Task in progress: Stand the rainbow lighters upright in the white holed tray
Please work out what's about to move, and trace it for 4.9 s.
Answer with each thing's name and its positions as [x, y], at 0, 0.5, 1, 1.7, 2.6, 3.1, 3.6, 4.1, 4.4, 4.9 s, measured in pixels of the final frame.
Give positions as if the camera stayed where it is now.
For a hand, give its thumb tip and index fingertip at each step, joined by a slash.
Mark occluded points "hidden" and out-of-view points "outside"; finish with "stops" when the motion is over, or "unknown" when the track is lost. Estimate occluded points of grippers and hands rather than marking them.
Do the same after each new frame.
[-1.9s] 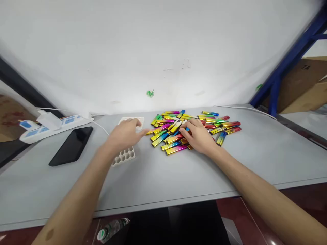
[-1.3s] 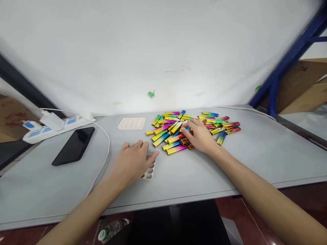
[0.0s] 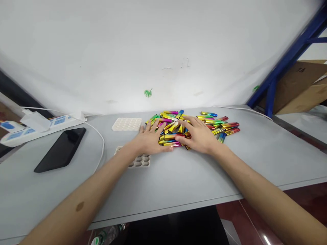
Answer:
white holed tray: [134, 156] [134, 156] [134, 156] [134, 157] [172, 163] stops
red and gold lighter: hidden hidden hidden [175, 135] [175, 134] [187, 132] [202, 123] stops
left hand: [174, 148]/[166, 123] [174, 146]/[169, 122] [175, 146]/[170, 120] [136, 168]/[139, 148] [157, 127]/[158, 130] [161, 132]/[162, 136] [163, 133]/[163, 137] stops
right hand: [176, 138]/[178, 122] [182, 131]/[184, 121] [185, 128]/[186, 120] [186, 125]/[186, 119] [181, 138]/[180, 134] [189, 118]/[190, 127] [209, 105]/[196, 120] [205, 109]/[204, 128] [199, 115]/[204, 131] [199, 115]/[204, 130]

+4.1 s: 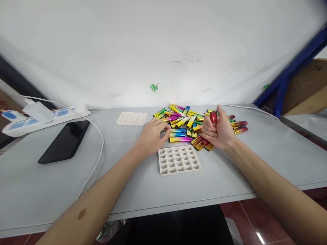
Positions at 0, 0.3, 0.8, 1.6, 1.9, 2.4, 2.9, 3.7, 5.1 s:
red and gold lighter: [213, 121] [211, 123] [211, 122] [163, 144] [163, 144] [160, 146] stops
blue and gold lighter: hidden hidden hidden [164, 129] [165, 128] [165, 127] [171, 120] [194, 122] [170, 140]
left hand: [169, 129]/[170, 133] [167, 129]/[168, 133] [169, 130]/[169, 134] [162, 134]/[164, 132] [162, 136]/[162, 134] [158, 133]/[159, 133] [165, 123]/[169, 122] [157, 127]/[158, 123] [157, 122]/[158, 121]
right hand: [215, 104]/[213, 125] [208, 111]/[213, 128] [208, 111]/[213, 127] [157, 139]/[160, 138] [160, 142]/[160, 139] [164, 134]/[162, 136] [176, 119]/[178, 122] [194, 110]/[194, 125] [167, 137]/[169, 134]

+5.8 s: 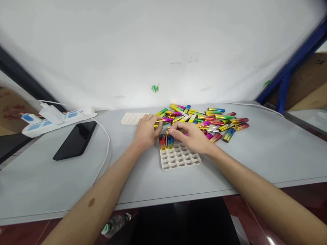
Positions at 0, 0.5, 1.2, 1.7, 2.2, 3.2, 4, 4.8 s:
magenta and gold lighter: [163, 120] [173, 117] [190, 120] [193, 121] [193, 121] [176, 137] [178, 141] [178, 141]
green and gold lighter: hidden hidden [162, 125] [163, 125] [163, 125] [161, 125] [167, 120] [192, 119]
left hand: [162, 122]/[163, 121] [170, 122]/[171, 119] [161, 127]/[161, 126] [161, 128]/[161, 127] [161, 129]/[161, 126] [159, 128]/[159, 128] [166, 122]/[168, 118] [158, 133]/[169, 131]
right hand: [170, 129]/[172, 138] [177, 118]/[179, 122] [195, 101]/[186, 121] [192, 109]/[193, 124] [192, 109]/[191, 124] [175, 132]/[176, 131] [176, 122]/[176, 118] [194, 103]/[188, 120]

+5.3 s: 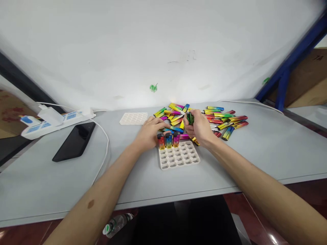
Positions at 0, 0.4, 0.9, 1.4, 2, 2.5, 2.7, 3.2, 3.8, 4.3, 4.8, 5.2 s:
green and gold lighter: [190, 119] [190, 119] [184, 132] [182, 136] [183, 138] stops
magenta and gold lighter: hidden hidden hidden hidden [169, 130] [169, 129] [168, 129] [171, 126] [172, 122] [196, 117] stops
left hand: [166, 133]/[171, 129] [162, 138]/[171, 130] [161, 139]/[170, 135] [161, 139]/[165, 135] [166, 130]/[166, 134] [168, 130]/[165, 132] [168, 129]/[165, 132] [169, 126]/[167, 129] [169, 122]/[169, 126] [168, 133]/[172, 128] [165, 130]/[168, 127] [162, 128]/[163, 127]
right hand: [189, 107]/[189, 123] [188, 108]/[188, 123] [177, 124]/[184, 130] [177, 132]/[179, 132] [179, 127]/[186, 134] [179, 127]/[184, 131] [179, 128]/[183, 131] [180, 119]/[182, 125] [176, 121]/[179, 122] [196, 100]/[192, 116] [192, 109]/[193, 120] [191, 110]/[192, 122]

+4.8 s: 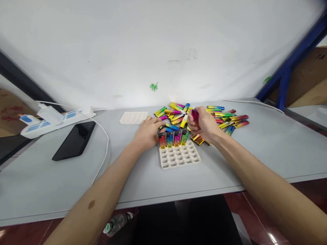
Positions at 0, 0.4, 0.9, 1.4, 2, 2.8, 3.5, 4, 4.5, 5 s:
magenta and gold lighter: [195, 117] [195, 118] [189, 116] [190, 133] [190, 133] [192, 137] stops
red and gold lighter: hidden [198, 137] [198, 137] [198, 137] [198, 137] [198, 137] [199, 135] [212, 110] [210, 110] [208, 118]
left hand: [166, 129]/[168, 126] [163, 127]/[163, 126] [160, 131]/[165, 123] [162, 130]/[167, 126] [163, 131]/[166, 126] [163, 132]/[167, 126] [162, 135]/[166, 127] [163, 133]/[166, 126] stops
right hand: [192, 108]/[194, 119] [192, 109]/[193, 121] [187, 110]/[186, 119] [182, 125]/[185, 127] [186, 120]/[190, 125] [198, 116]/[202, 122] [195, 137]/[205, 132] [210, 106]/[210, 100] [203, 111]/[202, 108] [202, 107]/[202, 120]

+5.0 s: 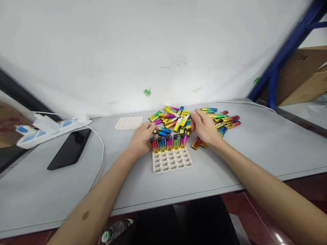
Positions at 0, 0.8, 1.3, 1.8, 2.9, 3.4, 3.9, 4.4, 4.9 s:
red and gold lighter: [194, 122] [193, 124] [193, 124] [194, 123] [166, 152] [158, 149] stops
pink and gold lighter: [197, 143] [197, 143] [197, 143] [197, 143] [197, 143] [197, 143] [197, 143] [197, 143] [195, 135]
left hand: [158, 136]/[160, 133] [158, 137]/[160, 133] [158, 137]/[159, 133] [159, 139]/[159, 133] [157, 139]/[159, 132] [158, 144]/[160, 134] [157, 142]/[160, 134] [158, 138]/[159, 135] [158, 136]/[158, 136]
right hand: [192, 111]/[194, 123] [192, 112]/[196, 130] [191, 112]/[196, 130] [195, 110]/[190, 126] [168, 142]/[168, 138] [153, 149]/[156, 143] [157, 147]/[158, 141] [194, 138]/[203, 134] [192, 137]/[196, 125]

